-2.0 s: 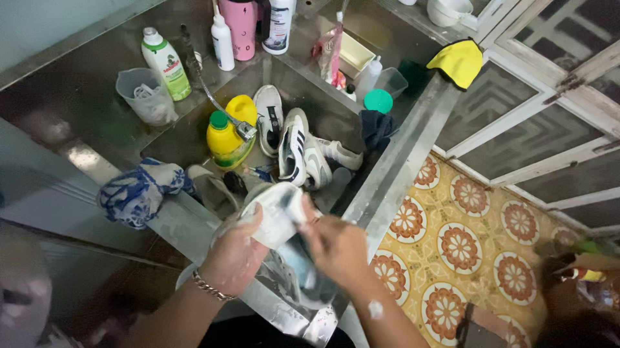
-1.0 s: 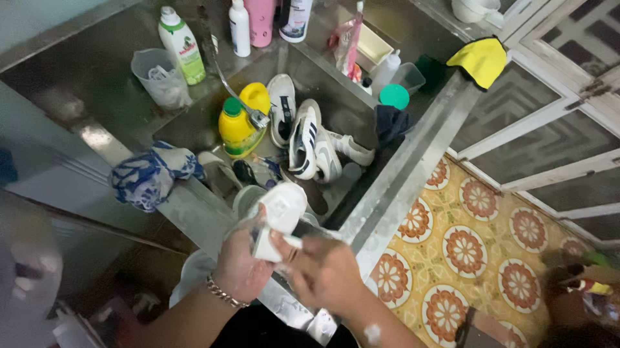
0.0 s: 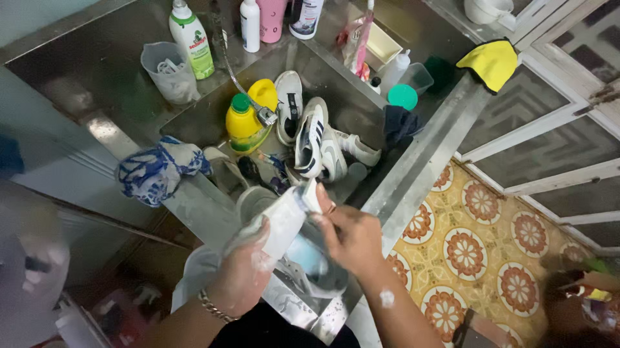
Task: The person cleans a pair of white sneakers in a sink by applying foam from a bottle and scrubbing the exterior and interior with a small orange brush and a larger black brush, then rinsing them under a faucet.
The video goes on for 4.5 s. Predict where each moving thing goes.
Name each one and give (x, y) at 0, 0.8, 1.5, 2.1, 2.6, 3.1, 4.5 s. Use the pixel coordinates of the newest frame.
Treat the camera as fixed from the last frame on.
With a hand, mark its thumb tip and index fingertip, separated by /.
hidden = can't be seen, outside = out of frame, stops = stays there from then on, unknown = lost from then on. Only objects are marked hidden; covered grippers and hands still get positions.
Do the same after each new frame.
white sneaker with grey swoosh: (295, 246) (290, 247) (271, 259) (292, 243) (302, 247) (264, 254) (249, 254)
white scrub brush with dark bristles: (312, 198) (303, 204) (321, 230) (292, 242) (301, 244) (299, 194) hidden
left hand: (265, 225)/(285, 216) (267, 251)/(274, 235) (215, 260)/(225, 241) (279, 287)/(287, 273) (284, 299)/(286, 281) (210, 264)/(218, 247) (238, 254)/(243, 221)
right hand: (314, 216)/(316, 201) (307, 223)/(309, 221) (325, 249)/(328, 222) (296, 262)/(297, 241) (305, 268)/(306, 255) (295, 232)/(302, 204) (319, 232)/(320, 229)

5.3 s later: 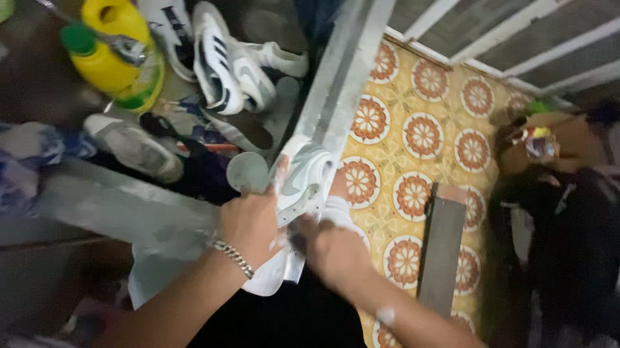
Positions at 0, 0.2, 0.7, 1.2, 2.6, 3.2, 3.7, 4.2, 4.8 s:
white sneaker with grey swoosh: (293, 198) (291, 196) (291, 195) (281, 195) (265, 200) (267, 199) (239, 187) (220, 183) (168, 126)
white scrub brush with dark bristles: (298, 235) (325, 192) (304, 224) (323, 181) (298, 218) (272, 227) (343, 192) (262, 128) (228, 159)
left hand: (279, 227)/(277, 157) (273, 228)/(279, 152) (264, 221)/(271, 171) (254, 222)/(272, 155) (238, 225)/(278, 152) (238, 225)/(276, 148) (232, 196)/(233, 161) (198, 226)/(234, 188) (183, 182)/(192, 176)
right hand: (317, 240)/(307, 220) (327, 210)/(329, 169) (308, 238)/(308, 210) (321, 197)/(322, 170) (324, 240)/(311, 206) (284, 247)/(281, 219) (331, 219)/(332, 203) (258, 160)/(265, 140) (246, 170)/(241, 125)

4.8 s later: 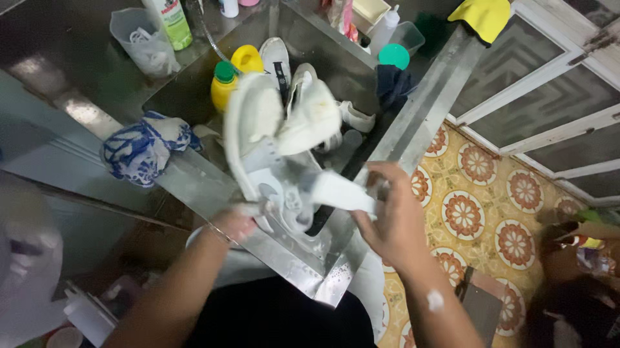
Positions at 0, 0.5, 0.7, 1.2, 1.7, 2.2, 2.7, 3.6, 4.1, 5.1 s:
white sneaker with grey swoosh: (276, 155) (350, 194) (349, 189) (351, 183) (352, 180) (355, 187) (357, 186) (354, 190) stops
white scrub brush with dark bristles: (341, 193) (336, 234) (333, 239) (344, 241) (334, 238) (339, 245) (337, 244) (375, 209) (374, 220) (363, 227)
left hand: (270, 201)/(276, 199) (327, 207)/(333, 186) (334, 197)/(338, 188) (330, 194)/(333, 192) (332, 191)/(334, 193) (332, 193)/(335, 192) (336, 187)/(340, 199) (342, 182)/(345, 194) (343, 185)/(343, 196) (340, 184)/(343, 191)
right hand: (348, 206)/(363, 172) (329, 244)/(338, 245) (331, 242)/(338, 240) (345, 250)/(339, 238) (334, 246)/(339, 243) (342, 255)/(342, 249) (335, 256)/(335, 247) (367, 242)/(363, 218) (362, 257)/(359, 232) (365, 248)/(367, 237)

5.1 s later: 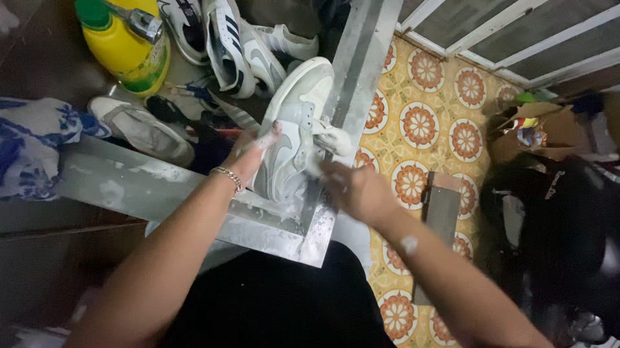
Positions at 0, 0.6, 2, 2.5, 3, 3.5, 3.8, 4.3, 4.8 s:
white sneaker with grey swoosh: (294, 133) (303, 138) (289, 135) (285, 138) (275, 147) (272, 141) (269, 151) (258, 179) (268, 199)
white scrub brush with dark bristles: (316, 166) (294, 202) (296, 187) (308, 178) (375, 132) (366, 107) (349, 137) (335, 144) (333, 132)
left hand: (278, 126)/(285, 132) (283, 135)/(286, 146) (277, 129)/(280, 140) (267, 133)/(275, 140) (247, 155)/(261, 138) (242, 132)/(263, 140) (258, 147)/(256, 146) (268, 191)/(203, 140) (279, 190)/(266, 173)
right hand: (323, 188)/(322, 175) (300, 207)/(297, 199) (311, 196)/(304, 168) (328, 201)/(325, 181) (379, 168)/(385, 140) (368, 137)/(376, 113) (354, 167)/(337, 166) (286, 191)/(297, 184) (332, 164)/(337, 149)

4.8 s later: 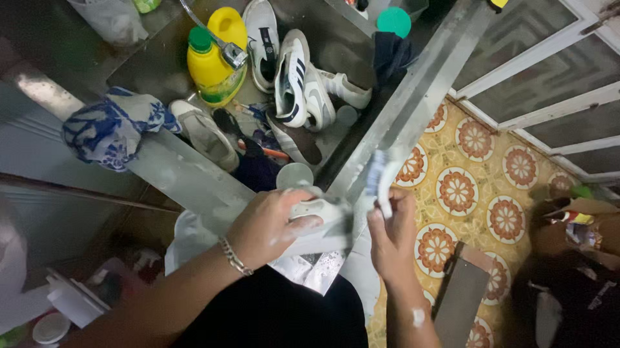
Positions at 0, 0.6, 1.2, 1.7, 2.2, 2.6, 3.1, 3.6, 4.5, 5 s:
white sneaker with grey swoosh: (308, 224) (302, 225) (304, 233) (297, 243) (292, 236) (229, 180) (302, 125) (303, 98) (265, 130) (273, 134)
white scrub brush with dark bristles: (382, 182) (327, 212) (326, 224) (325, 235) (320, 228) (306, 163) hidden hidden hidden hidden
left hand: (320, 220)/(313, 201) (318, 224)/(310, 219) (321, 233)/(313, 226) (320, 240)/(319, 224) (309, 233)/(307, 217) (244, 194)/(242, 177) (271, 131)/(283, 127) outside (263, 110)/(267, 104) (286, 93)/(274, 92)
right hand: (373, 210)/(381, 198) (332, 225)/(334, 200) (328, 239)/(333, 213) (329, 247)/(331, 225) (322, 241)/(324, 222) (323, 180)/(322, 177) (296, 126)/(278, 129) (312, 82)/(302, 82) (266, 114)/(259, 118) (274, 131)/(280, 134)

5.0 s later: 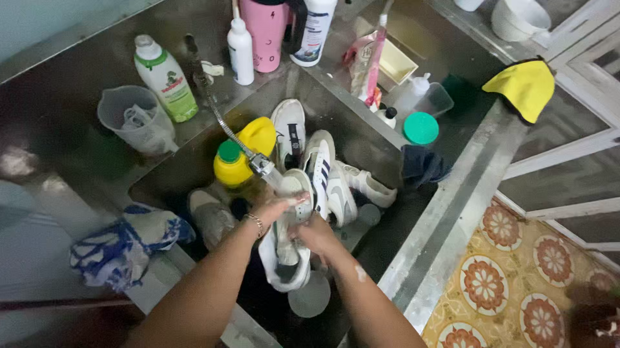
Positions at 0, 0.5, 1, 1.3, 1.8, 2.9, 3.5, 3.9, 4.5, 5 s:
white sneaker with grey swoosh: (288, 232) (288, 242) (287, 219) (301, 201) (318, 187) (331, 178) (337, 182) (341, 179) (314, 184) (296, 200)
left hand: (305, 195)/(292, 186) (290, 176)/(286, 196) (291, 178)/(289, 183) (293, 191)/(280, 196) (291, 176)/(292, 179) (292, 184)/(290, 189) (298, 202)/(294, 196) (289, 199)/(288, 197) (273, 188)/(278, 197) (274, 190)/(278, 200)
right hand: (290, 232)/(294, 229) (289, 240)/(307, 225) (289, 220)/(299, 209) (298, 207)/(316, 197) (318, 190)/(337, 181) (321, 185)/(347, 180) (323, 184)/(346, 180) (330, 179)/(357, 172) (297, 190)/(339, 169) (286, 196)/(317, 193)

